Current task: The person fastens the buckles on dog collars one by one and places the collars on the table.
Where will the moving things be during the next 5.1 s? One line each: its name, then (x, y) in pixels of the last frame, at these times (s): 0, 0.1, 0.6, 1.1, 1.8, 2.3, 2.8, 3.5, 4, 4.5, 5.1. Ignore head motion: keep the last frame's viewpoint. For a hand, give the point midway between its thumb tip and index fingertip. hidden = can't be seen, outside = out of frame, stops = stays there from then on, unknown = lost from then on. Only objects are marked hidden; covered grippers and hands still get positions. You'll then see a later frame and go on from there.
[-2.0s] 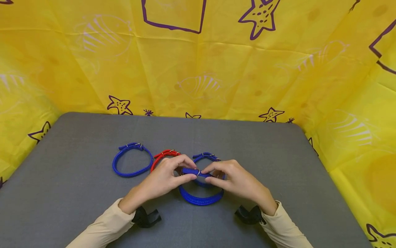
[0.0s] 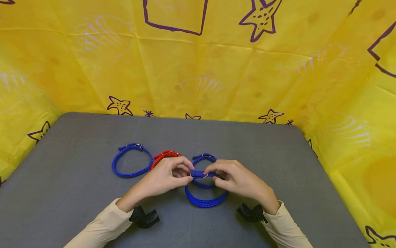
left hand: (191, 176) (191, 176) (192, 178) (193, 175) (188, 174) (192, 177) (188, 175) (194, 177) (188, 176) (184, 187) (185, 187)
right hand: (207, 178) (207, 178) (204, 178) (199, 178) (202, 178) (200, 180) (201, 179) (199, 181) (202, 180) (200, 183) (200, 184)

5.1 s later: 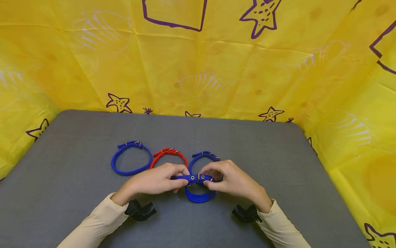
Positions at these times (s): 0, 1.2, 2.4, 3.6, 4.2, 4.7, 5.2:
left hand: (185, 185) (187, 184) (189, 180) stops

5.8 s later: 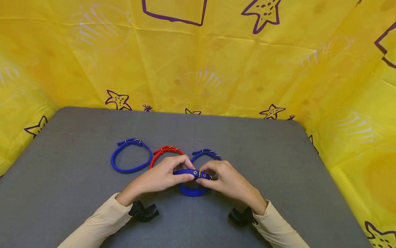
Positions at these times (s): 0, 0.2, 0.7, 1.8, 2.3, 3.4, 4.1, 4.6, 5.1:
right hand: (195, 179) (196, 179) (195, 179) (195, 178) (192, 181) (198, 173) (197, 171) (202, 166) (205, 170)

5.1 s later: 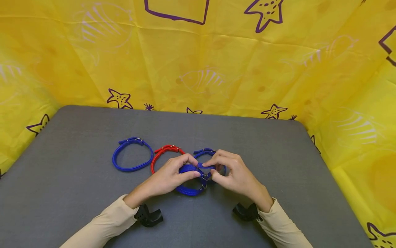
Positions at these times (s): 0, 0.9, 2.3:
blue dog collar: (192, 180) (190, 174) (212, 164)
left hand: (197, 172) (193, 167) (193, 162)
right hand: (206, 170) (201, 167) (222, 153)

